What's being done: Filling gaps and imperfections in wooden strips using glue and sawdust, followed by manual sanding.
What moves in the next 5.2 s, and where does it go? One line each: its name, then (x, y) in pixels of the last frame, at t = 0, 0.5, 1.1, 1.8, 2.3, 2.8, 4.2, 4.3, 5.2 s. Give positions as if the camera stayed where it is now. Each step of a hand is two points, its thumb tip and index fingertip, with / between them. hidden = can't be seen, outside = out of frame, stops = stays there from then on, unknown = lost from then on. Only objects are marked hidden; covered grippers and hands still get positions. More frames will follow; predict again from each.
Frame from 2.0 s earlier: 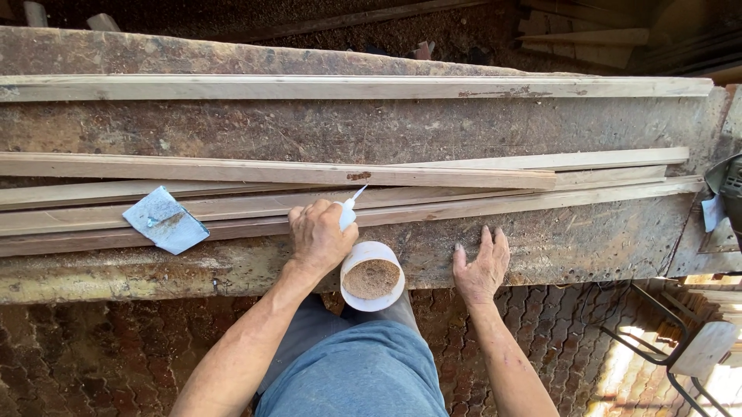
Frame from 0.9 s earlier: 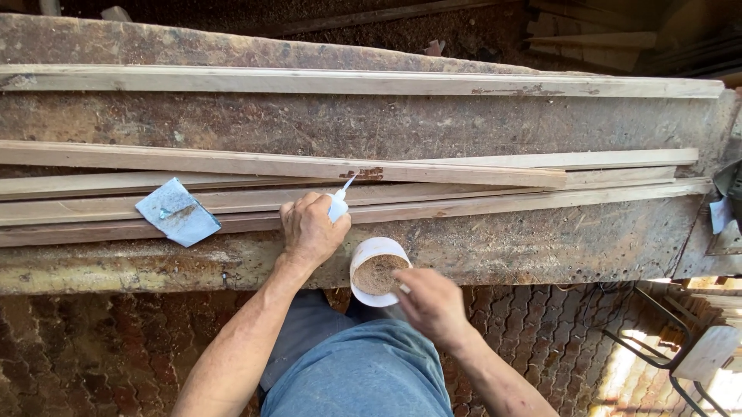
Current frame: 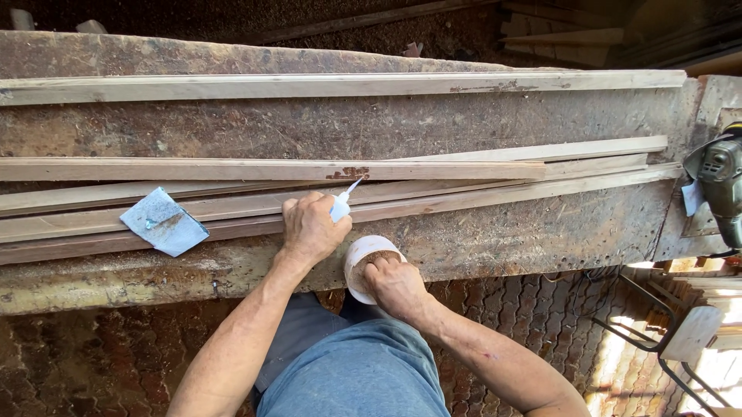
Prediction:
white glue squeeze bottle: (340, 207) (327, 203) (335, 200) (262, 275) (246, 278) (168, 127) (135, 153) stops
folded blue sandpaper: (165, 221) (165, 221) (165, 221) (165, 221) (165, 221) (165, 221) (296, 277) (297, 279) (338, 198)
left hand: (344, 219)/(335, 210) (332, 212)/(324, 202) (337, 213)/(328, 206) (275, 277)/(248, 266) (257, 280)/(226, 271) (173, 138)/(137, 123) (315, 298)/(306, 291) (327, 286)/(311, 284) (352, 218)/(347, 211)
right hand: (375, 282)/(379, 275) (371, 278)/(374, 272) (380, 273)/(375, 269) (361, 199)/(367, 199) (358, 185)/(364, 182) (418, 232)/(423, 233) (368, 249)/(368, 198) (340, 244)/(338, 189) (416, 205)/(416, 169)

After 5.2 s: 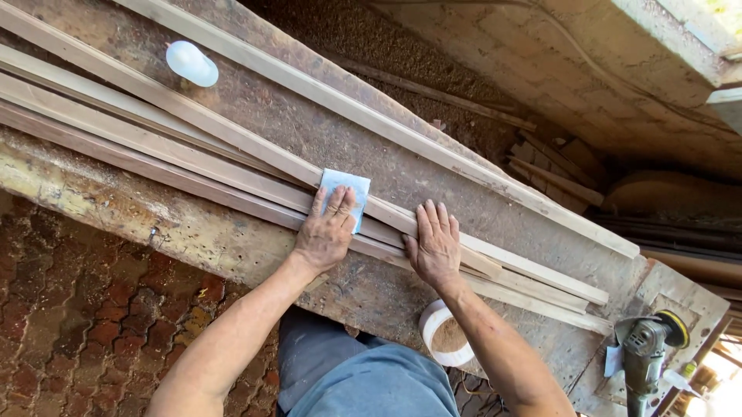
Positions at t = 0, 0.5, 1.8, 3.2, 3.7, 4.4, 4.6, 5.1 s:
white glue squeeze bottle: (191, 64) (191, 64) (191, 64) (304, 237) (322, 234) (331, 238) (335, 239) (329, 234)
folded blue sandpaper: (344, 197) (358, 200) (386, 253) (330, 255) stops
left hand: (349, 220)/(346, 212) (363, 219)/(354, 224) (393, 286)/(390, 274) (310, 247)/(298, 236) (331, 241)/(317, 239) (341, 246)/(326, 246) (346, 247)/(331, 247) (340, 240)/(328, 240)

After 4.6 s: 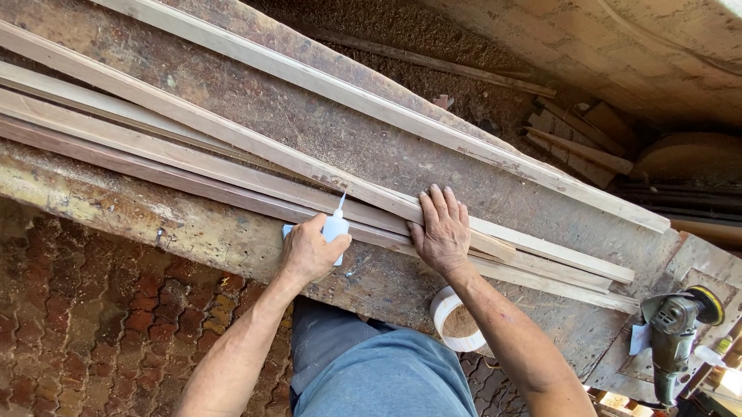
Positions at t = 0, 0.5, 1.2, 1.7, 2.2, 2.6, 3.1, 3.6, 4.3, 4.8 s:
white glue squeeze bottle: (335, 228) (329, 223) (340, 233) (341, 246) (317, 264) (302, 246) (287, 245) (223, 226) (220, 240) (210, 234)
tan wooden strip with dark knot: (228, 133) (228, 133) (228, 133) (234, 98) (323, 95) stops
pale wooden strip: (255, 162) (255, 162) (255, 162) (255, 162) (255, 162) (255, 162) (309, 157) (278, 145) (315, 125) (351, 125)
left hand: (345, 236)/(331, 237) (339, 228)/(328, 230) (348, 240)/(339, 239) (349, 257)/(338, 250) (331, 273)/(318, 251) (320, 257)/(309, 236) (301, 253)/(278, 232) (232, 227)/(208, 221) (230, 239)/(215, 237) (225, 235)/(206, 229)
right hand: (412, 223)/(425, 193) (412, 223)/(424, 192) (411, 223)/(423, 191) (436, 195)/(446, 177) (459, 201)/(465, 192) (411, 231)/(420, 215) (428, 210)/(435, 188) (442, 210)/(453, 201) (426, 185)/(444, 171) (422, 209)/(430, 200)

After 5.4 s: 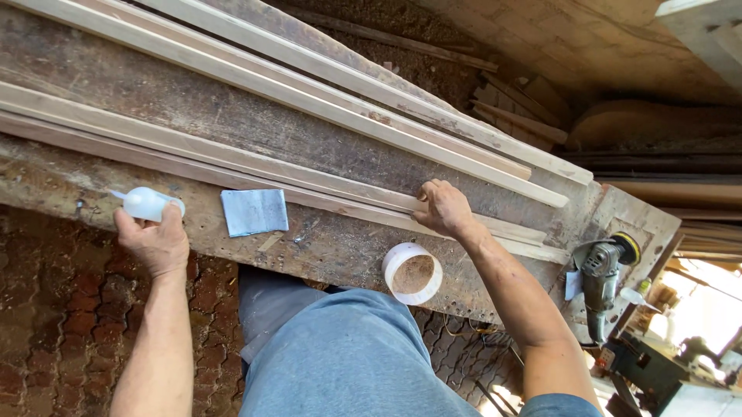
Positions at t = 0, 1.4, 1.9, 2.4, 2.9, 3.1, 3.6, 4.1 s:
white glue squeeze bottle: (151, 205) (174, 206) (153, 201) (117, 176) (118, 198) (128, 194) (140, 183) (136, 187)
long tan wooden strip with tapered end: (284, 171) (275, 155) (273, 145) (280, 141) (289, 155) (277, 156) (272, 162) (266, 164)
left hand: (169, 205)/(142, 197) (192, 206)/(173, 200) (174, 203)/(157, 198) (137, 185)/(116, 179) (132, 202)/(112, 196) (143, 201)/(122, 192) (146, 198)/(130, 180) (139, 202)/(128, 186)
right hand: (417, 214)/(423, 198) (378, 202)/(384, 177) (373, 188)/(378, 167) (356, 179)/(355, 148) (374, 193)/(375, 171) (357, 196)/(360, 166) (341, 194)/(352, 172) (341, 193)/(348, 173)

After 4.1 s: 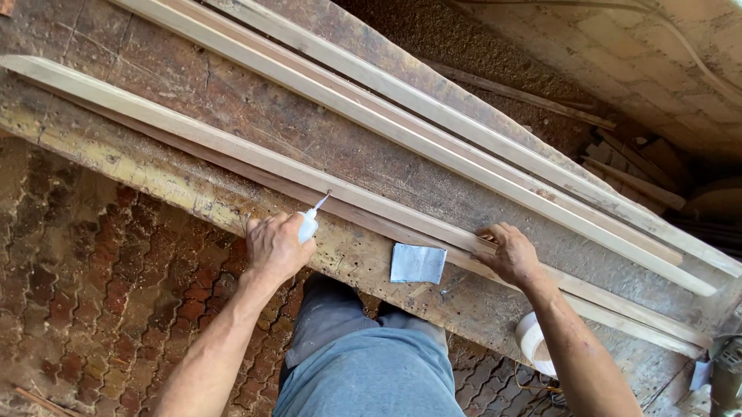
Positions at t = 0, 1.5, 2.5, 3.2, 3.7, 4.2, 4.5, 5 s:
white glue squeeze bottle: (306, 226) (325, 246) (269, 147) (274, 151) (273, 155) (276, 159) (270, 159) (260, 155)
folded blue sandpaper: (417, 263) (417, 263) (417, 263) (417, 263) (417, 263) (411, 274) (423, 268) (433, 272)
long tan wooden strip with tapered end: (400, 214) (443, 219) (398, 219) (406, 218) (408, 221) (401, 224) (392, 219) (389, 226)
left hand: (308, 240)/(299, 224) (338, 254)/(325, 239) (286, 156)/(272, 144) (286, 161)/(274, 142) (285, 164)/(274, 147) (287, 168)/(276, 151) (281, 171)/(269, 147) (270, 168)/(262, 148)
right hand: (473, 257)/(480, 237) (503, 320)/(504, 325) (330, 203)/(336, 204) (343, 197)/(349, 198) (337, 194)/(352, 200) (380, 294)/(409, 264) (414, 284)/(421, 256) (432, 295)/(423, 265)

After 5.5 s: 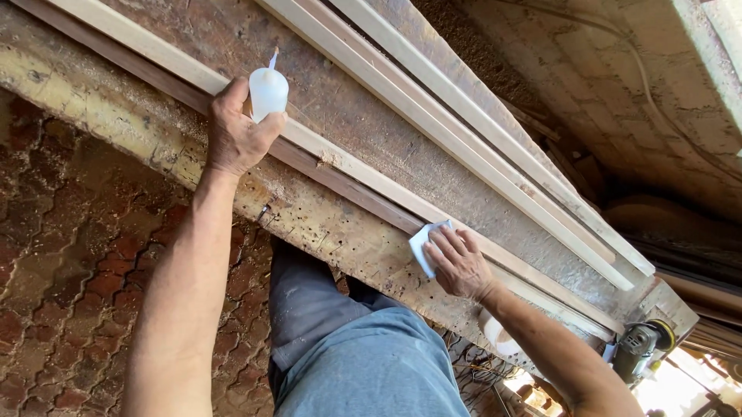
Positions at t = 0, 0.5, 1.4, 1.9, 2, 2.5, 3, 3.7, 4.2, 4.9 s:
white glue squeeze bottle: (268, 94) (267, 93) (257, 92) (261, 89) (262, 86) (278, 184) (289, 197) (291, 197) (292, 210) (301, 212)
folded blue sandpaper: (431, 247) (404, 234) (317, 174) (309, 162) (303, 159) (317, 167) (370, 248) (382, 254) stops
long tan wooden strip with tapered end: (400, 196) (397, 192) (392, 191) (394, 191) (397, 191) (407, 195) (407, 195) (399, 193) (404, 191) (405, 164)
left hand: (280, 110)/(270, 91) (279, 110)/(270, 88) (266, 106)/(260, 80) (273, 106)/(265, 76) (276, 103)/(266, 77) (286, 197)/(273, 186) (293, 211)/(284, 199) (297, 210)/(287, 205) (302, 222)/(291, 217) (310, 226)/(299, 217)
right hand: (437, 270)/(425, 244) (407, 244)/(404, 222) (332, 199)/(311, 166) (332, 182)/(305, 151) (326, 178)/(299, 149) (334, 195)/(310, 160) (372, 281)/(360, 243) (428, 230)/(438, 206) (443, 227)/(444, 210) (439, 212)/(456, 189)

